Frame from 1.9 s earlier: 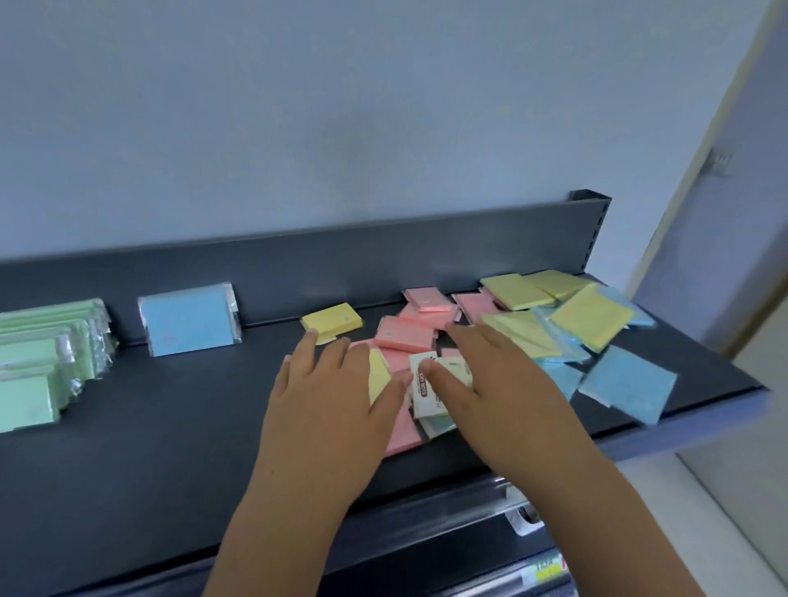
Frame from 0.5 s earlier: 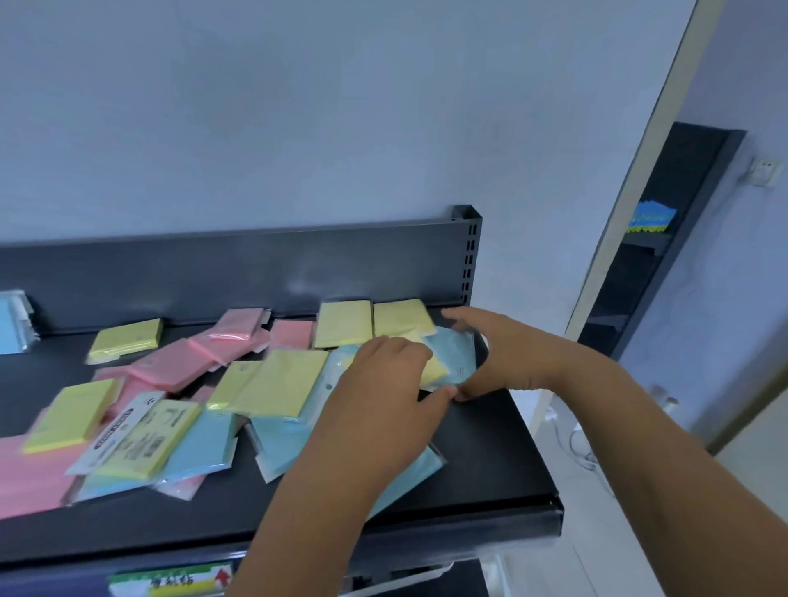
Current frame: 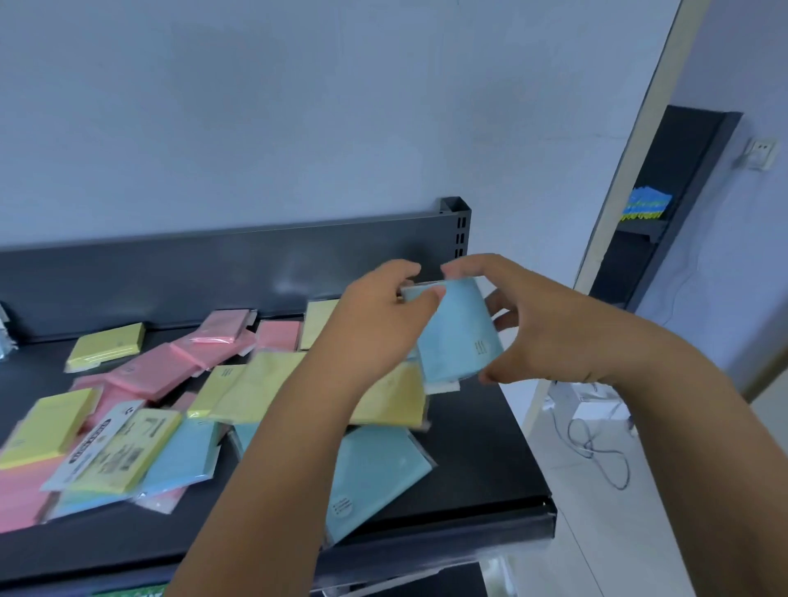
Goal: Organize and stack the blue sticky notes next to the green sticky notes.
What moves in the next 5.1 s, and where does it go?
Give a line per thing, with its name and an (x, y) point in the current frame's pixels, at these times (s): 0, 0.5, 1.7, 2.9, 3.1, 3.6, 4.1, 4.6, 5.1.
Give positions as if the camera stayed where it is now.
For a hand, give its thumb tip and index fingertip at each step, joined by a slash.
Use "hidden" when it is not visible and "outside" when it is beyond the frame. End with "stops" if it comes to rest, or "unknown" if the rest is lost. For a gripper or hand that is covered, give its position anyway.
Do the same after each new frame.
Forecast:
blue sticky note pack: (453, 330) (350, 288) outside outside outside outside outside stops
left hand: (438, 288)/(429, 273) (313, 273)/(316, 268) outside outside outside outside outside outside (47, 448)/(93, 409)
right hand: (481, 384)/(447, 275) (394, 292)/(382, 284) (15, 314)/(7, 302) outside outside outside outside outside/(97, 375) (136, 464)/(223, 400)

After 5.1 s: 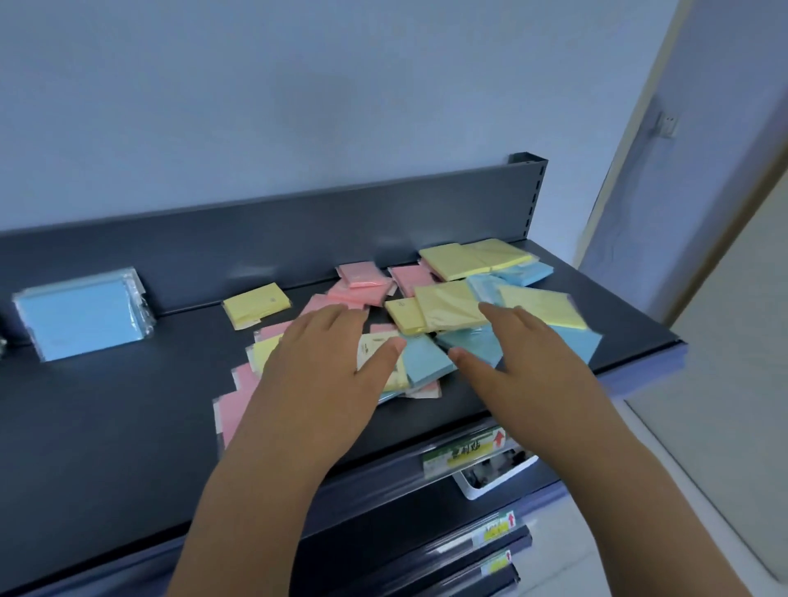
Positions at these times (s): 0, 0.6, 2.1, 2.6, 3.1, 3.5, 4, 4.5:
blue sticky note pack: (576, 345) (576, 345) (583, 332) (603, 289) (556, 230) (487, 239) (301, 270) (204, 249)
yellow sticky note pack: (542, 306) (542, 306) (573, 290) (610, 253) (661, 252) stops
left hand: (395, 336)/(372, 321) (482, 287)/(456, 278) (590, 307)/(550, 306) (607, 245)/(578, 256) (561, 186)/(558, 215) (467, 205)/(479, 225) (253, 259)/(247, 229) (200, 291)/(203, 281)
right hand: (455, 343)/(480, 298) (554, 303)/(541, 282) (579, 278)/(572, 292) (635, 281)/(617, 276) (581, 230)/(572, 223) (520, 242)/(511, 234) (362, 276)/(353, 284) (262, 286)/(256, 288)

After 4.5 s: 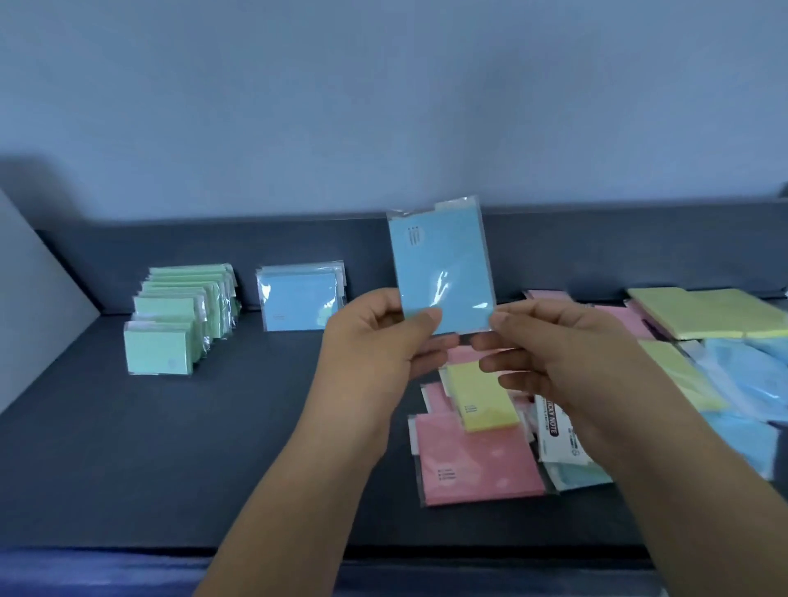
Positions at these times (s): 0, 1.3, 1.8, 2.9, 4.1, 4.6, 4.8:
blue sticky note pack: (441, 268) (305, 312) (313, 304) (283, 304) stops
square blue sticky note pack: (773, 348) (773, 348) (773, 348) (773, 348) (773, 348) outside outside
left hand: (433, 312)/(435, 301) (222, 318)/(189, 319) (230, 301)/(241, 291) (475, 341)/(443, 317) outside/(777, 336) outside outside
right hand: (493, 318)/(483, 318) (313, 307)/(311, 303) (312, 302)/(316, 302) (498, 350)/(546, 316) outside outside outside

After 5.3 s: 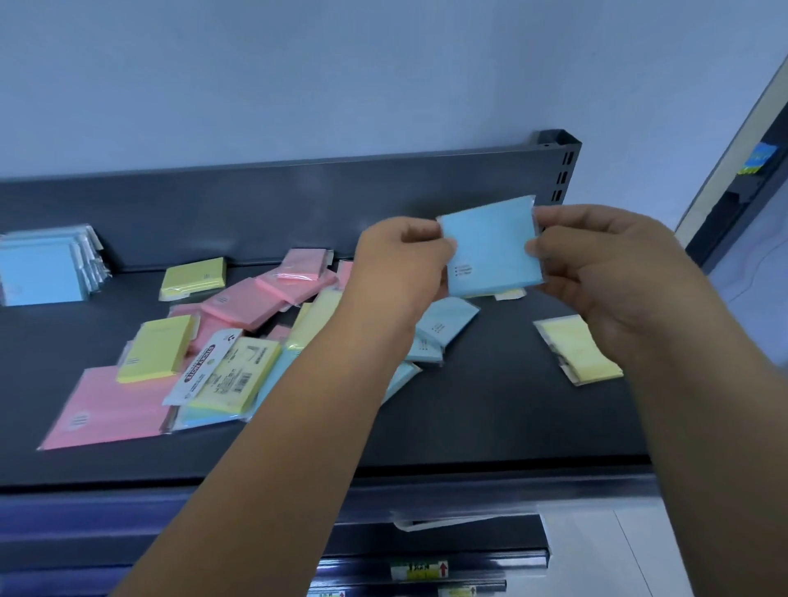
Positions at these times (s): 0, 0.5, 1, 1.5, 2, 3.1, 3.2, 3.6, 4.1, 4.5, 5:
square blue sticky note pack: (490, 247) (272, 249) (60, 269) (7, 278) (27, 278) (34, 272) stops
square blue sticky note pack: (447, 320) (447, 320) (447, 320) (447, 320) (447, 320) (447, 320) (447, 320) (447, 320) (447, 320) (447, 320) (431, 313)
left hand: (449, 247)/(454, 235) (199, 245)/(185, 235) outside outside outside outside outside (43, 322)/(83, 304) (163, 337)/(192, 309) (322, 346)/(329, 309) (448, 369)/(427, 353)
right hand: (531, 246)/(531, 220) (287, 246)/(285, 222) (46, 269)/(20, 261) outside outside/(16, 268) outside/(19, 229) outside/(24, 232) (65, 306)/(156, 295) (237, 320)/(303, 295) (411, 348)/(446, 308) (420, 332)/(451, 330)

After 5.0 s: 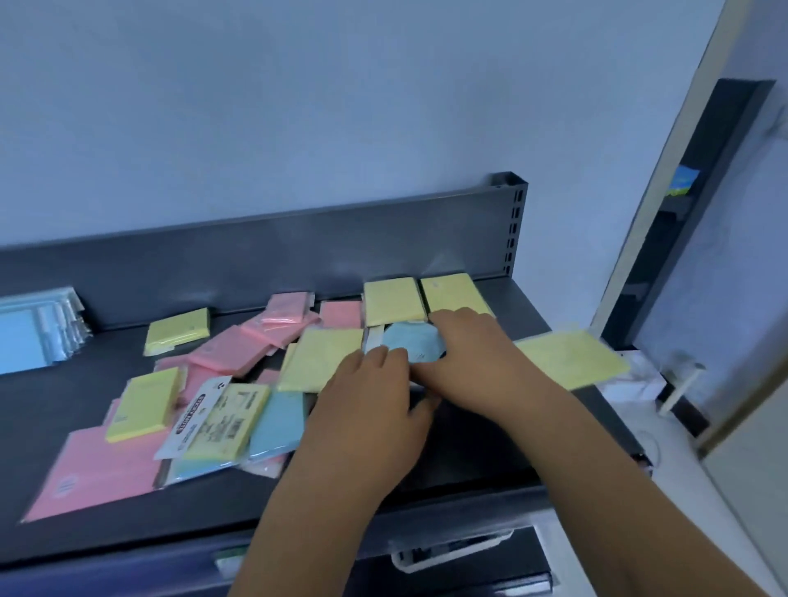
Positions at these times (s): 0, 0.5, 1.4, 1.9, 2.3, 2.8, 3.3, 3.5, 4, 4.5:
square blue sticky note pack: (412, 341) (418, 349) (372, 284) (108, 321) (18, 336) outside (4, 347) (0, 348) (11, 342) (11, 342)
left hand: (432, 392)/(412, 379) (442, 330)/(412, 381) (340, 299)/(367, 279) (42, 360)/(17, 330) outside outside outside outside outside (134, 362)/(158, 357)
right hand: (403, 360)/(432, 355) (443, 358)/(441, 343) (415, 280)/(403, 256) (113, 328)/(103, 314) outside/(21, 330) outside outside outside outside/(33, 289) (164, 365)/(217, 330)

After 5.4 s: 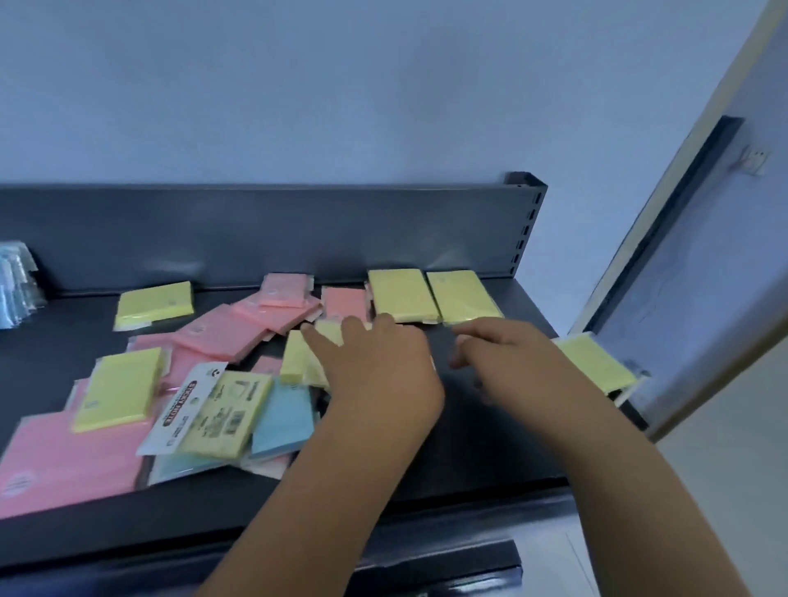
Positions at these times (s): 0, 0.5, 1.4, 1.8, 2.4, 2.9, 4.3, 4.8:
square blue sticky note pack: (429, 357) (429, 357) (421, 325) (445, 297) (94, 297) outside outside outside
left hand: (430, 377)/(413, 347) (458, 371)/(439, 351) (450, 350)/(392, 321) (422, 283)/(431, 279) (43, 321)/(50, 313) outside outside outside
right hand: (459, 337)/(436, 334) (475, 338)/(470, 345) (449, 331)/(446, 308) (478, 280)/(474, 266) (128, 292)/(122, 255) outside outside outside

